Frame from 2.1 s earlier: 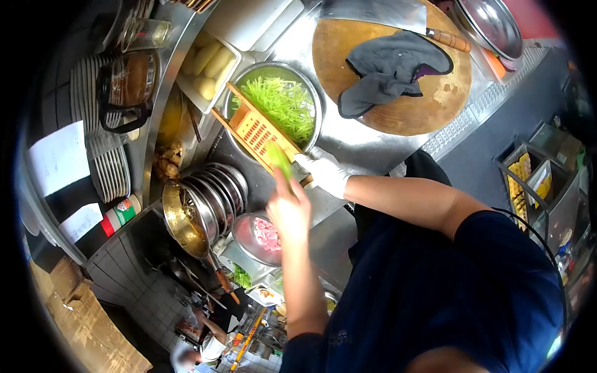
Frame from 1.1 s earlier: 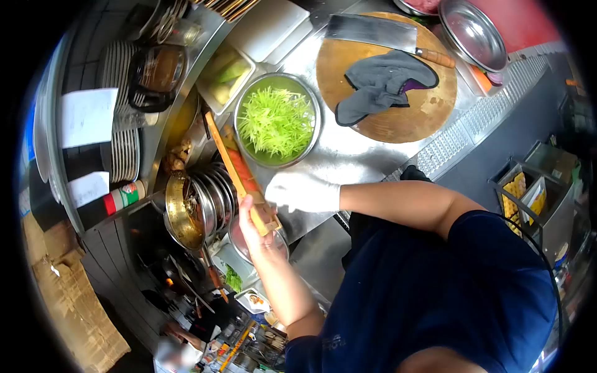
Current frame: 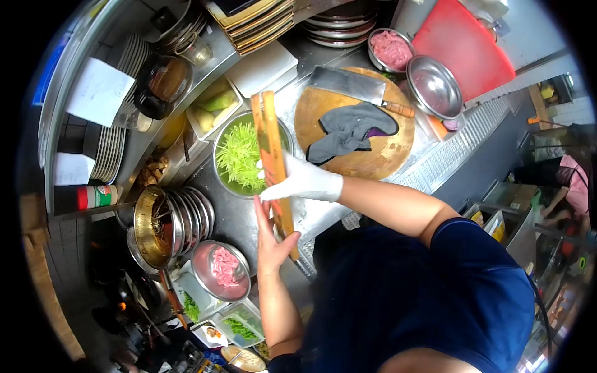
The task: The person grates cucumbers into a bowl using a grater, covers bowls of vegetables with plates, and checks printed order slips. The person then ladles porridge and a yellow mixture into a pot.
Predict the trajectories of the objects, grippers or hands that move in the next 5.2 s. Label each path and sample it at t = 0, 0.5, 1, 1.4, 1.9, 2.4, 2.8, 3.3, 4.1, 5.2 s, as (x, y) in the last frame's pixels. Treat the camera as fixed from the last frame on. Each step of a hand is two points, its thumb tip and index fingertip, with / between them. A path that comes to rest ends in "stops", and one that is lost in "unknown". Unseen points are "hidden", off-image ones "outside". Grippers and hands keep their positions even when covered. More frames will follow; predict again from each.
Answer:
wooden grater with orange blade: (273, 173) (434, 113) (386, 103) (377, 97) (530, 87) hidden hidden hidden hidden hidden
dark gray cloth: (350, 130) (348, 130) (254, 242) (246, 233) stops
steel bowl of shredded cucumber: (248, 154) (248, 154) (248, 154) (248, 154) (248, 154) (248, 154) (248, 154) (248, 154) (248, 154) (256, 187)
left hand: (297, 234)/(254, 197) (353, 150)/(341, 123) (261, 258)/(254, 253) (261, 235)/(229, 242) (488, 234)/(449, 115) unknown
right hand: (265, 198)/(258, 151) (427, 125)/(421, 81) (363, 141)/(383, 72) (350, 151)/(377, 67) (520, 126)/(546, 180) unknown

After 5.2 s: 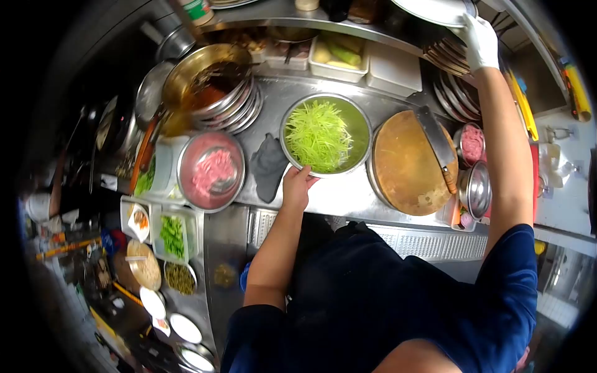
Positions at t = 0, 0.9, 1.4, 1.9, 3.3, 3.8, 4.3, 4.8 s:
steel bowl of shredded cucumber: (326, 134) (306, 179) (233, 320) (195, 324) (183, 320) stops
white plate: (434, 8) (311, 178) (233, 311) (194, 317) (182, 319) stops
white plate: (186, 327) (186, 327) (186, 327) (186, 327) outside (176, 367) (170, 328) (168, 319)
steel bowl of leafy greens with plate: (197, 359) (197, 359) (197, 359) (197, 359) (197, 359) (196, 361) (192, 363) outside
left hand: (308, 165)/(309, 166) (299, 211)/(299, 206) (252, 340)/(249, 334) (217, 337)/(215, 334) outside outside (174, 353)/(177, 350) outside
right hand: (463, 14)/(458, 18) (346, 166)/(349, 165) (271, 260)/(269, 256) (218, 307)/(221, 302) (202, 319)/(205, 319) (207, 356)/(207, 355) (197, 361)/(198, 356) outside

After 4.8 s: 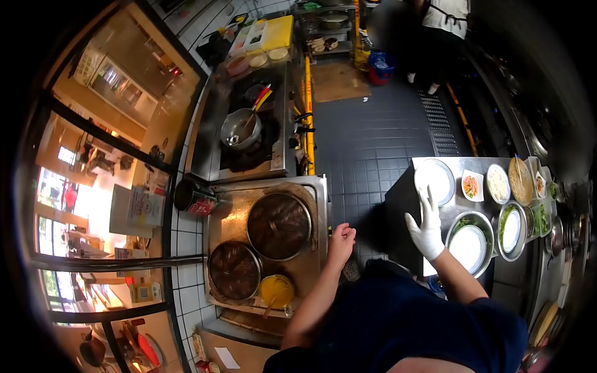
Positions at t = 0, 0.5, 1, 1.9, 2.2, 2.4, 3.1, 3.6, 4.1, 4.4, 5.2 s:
printed order slip: hidden hidden hidden (193, 44) (198, 30) (198, 29) (213, 22) (216, 24) (214, 24) (199, 24) (196, 27)
printed order slip: hidden hidden hidden (206, 37) (206, 37) (206, 37) (206, 37) (197, 33) (201, 27) (215, 12) (225, 5)
left hand: (354, 228)/(350, 223) (310, 162)/(305, 159) (260, 34)/(255, 35) (196, 43)/(192, 47) (196, 29)/(193, 31) (197, 28)/(194, 30) (211, 20)/(208, 22) (215, 23)/(213, 24) (213, 23)/(211, 24) (199, 23)/(197, 25) (195, 26)/(192, 28)
right hand: (414, 217)/(426, 189) (358, 125)/(357, 105) (360, 54)/(357, 46) (349, 38)/(349, 38) (307, 24)/(305, 24) (279, 15)/(276, 16) (205, 31)/(199, 35) (198, 28)/(194, 31) (202, 22)/(197, 24) (218, 7)/(212, 8) (227, 0)/(223, 2)

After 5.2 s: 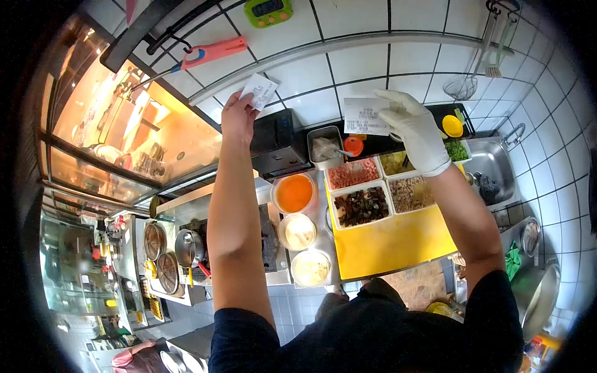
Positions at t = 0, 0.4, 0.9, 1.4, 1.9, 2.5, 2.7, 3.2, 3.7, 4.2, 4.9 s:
printed order slip: (367, 117) (373, 121) (324, 166) (229, 331) outside (158, 372) (153, 368) (148, 357) hidden hidden hidden
steel pot with red handle: (188, 248) (188, 248) (188, 248) (188, 248) (185, 251) (149, 257) (141, 260) (131, 270) (125, 267) (130, 256) (123, 252)
ladle with yellow handle: (189, 267) (189, 267) (189, 267) (189, 267) (189, 267) (150, 273) (141, 274) (130, 282) (123, 280) (129, 266) (122, 262)
left hand: (249, 94)/(248, 89) (248, 94)/(245, 89) (254, 148)/(269, 147) (226, 342)/(227, 340) outside outside (154, 370)/(155, 370) (147, 359)/(147, 358) (141, 309)/(141, 307) (146, 275)/(147, 272) (142, 284)/(143, 285)
right hand: (383, 114)/(378, 96) (391, 120)/(386, 99) (335, 164)/(324, 143) (234, 296)/(229, 293) (197, 276)/(200, 274) (158, 283)/(161, 283) (147, 283)/(149, 283) (136, 291)/(137, 291) (127, 289)/(129, 289) (133, 278)/(133, 278) (126, 275)/(127, 275)

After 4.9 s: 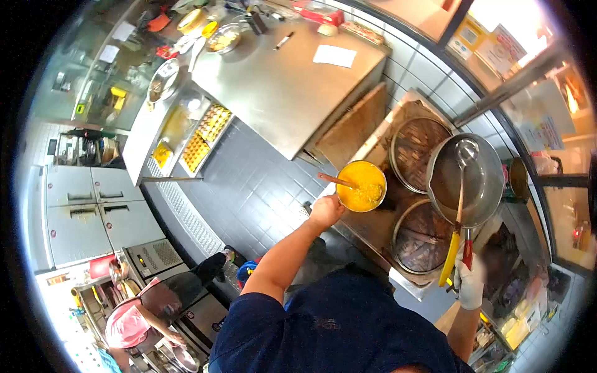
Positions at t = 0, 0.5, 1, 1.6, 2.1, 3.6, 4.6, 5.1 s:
steel pot with red handle: (465, 181) (322, 111) (182, 108) (148, 110) (121, 137) (102, 190) (95, 169) (95, 148)
ladle with yellow handle: (460, 210) (309, 146) (174, 130) (140, 119) (115, 148) (103, 195) (93, 174) (93, 154)
cup of yellow mixture: (361, 186) (223, 164) (156, 173) (138, 139) hidden hidden (122, 133) (122, 133)
left hand: (342, 205)/(338, 204) (218, 192)/(219, 193) (160, 191)/(162, 194) (140, 152)/(141, 154) (125, 174)/(123, 172) (146, 247)/(150, 250) (111, 220)/(112, 223) (82, 200)/(81, 197)
right hand: (459, 259)/(458, 261) (325, 203)/(326, 204) (176, 152)/(177, 152) (135, 122)/(136, 122) (109, 155)/(111, 154) (104, 197)/(105, 196) (93, 175)/(94, 174) (92, 154)/(93, 154)

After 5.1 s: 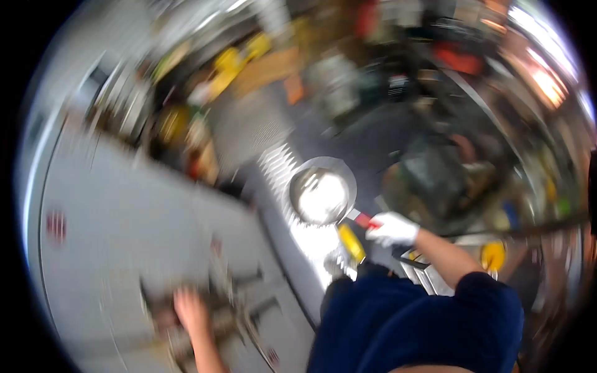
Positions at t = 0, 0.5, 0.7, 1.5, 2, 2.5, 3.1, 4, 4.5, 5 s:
steel pot with red handle: (322, 191) (367, 200) (341, 221) (209, 262) (176, 258) (170, 251) (168, 251) (177, 250) (238, 279) outside
ladle with yellow handle: (336, 219) (378, 227) (356, 236) (220, 271) (169, 279) (161, 279) (162, 289) (195, 256) (246, 277) (329, 356)
gray refrigerator door: (126, 228) (118, 209) (113, 234) (233, 128) (233, 128) (233, 128) (233, 128) (233, 128) (186, 125) (148, 210)
left hand: (199, 299)/(195, 289) (202, 289)/(194, 283) (245, 267)/(233, 259) (254, 291)/(236, 271) (181, 286)/(173, 281) (168, 276)/(167, 276) (158, 299)/(161, 297) (203, 268)/(189, 256) (248, 75)/(245, 58) (265, 346)/(248, 360)
right hand: (369, 236)/(371, 234) (407, 242)/(410, 244) (399, 246)/(402, 246) (256, 268)/(261, 267) (207, 263)/(214, 262) (196, 251)/(206, 252) (195, 248)/(203, 249) (210, 247)/(215, 247) (296, 203)/(300, 200) (322, 325)/(322, 321)

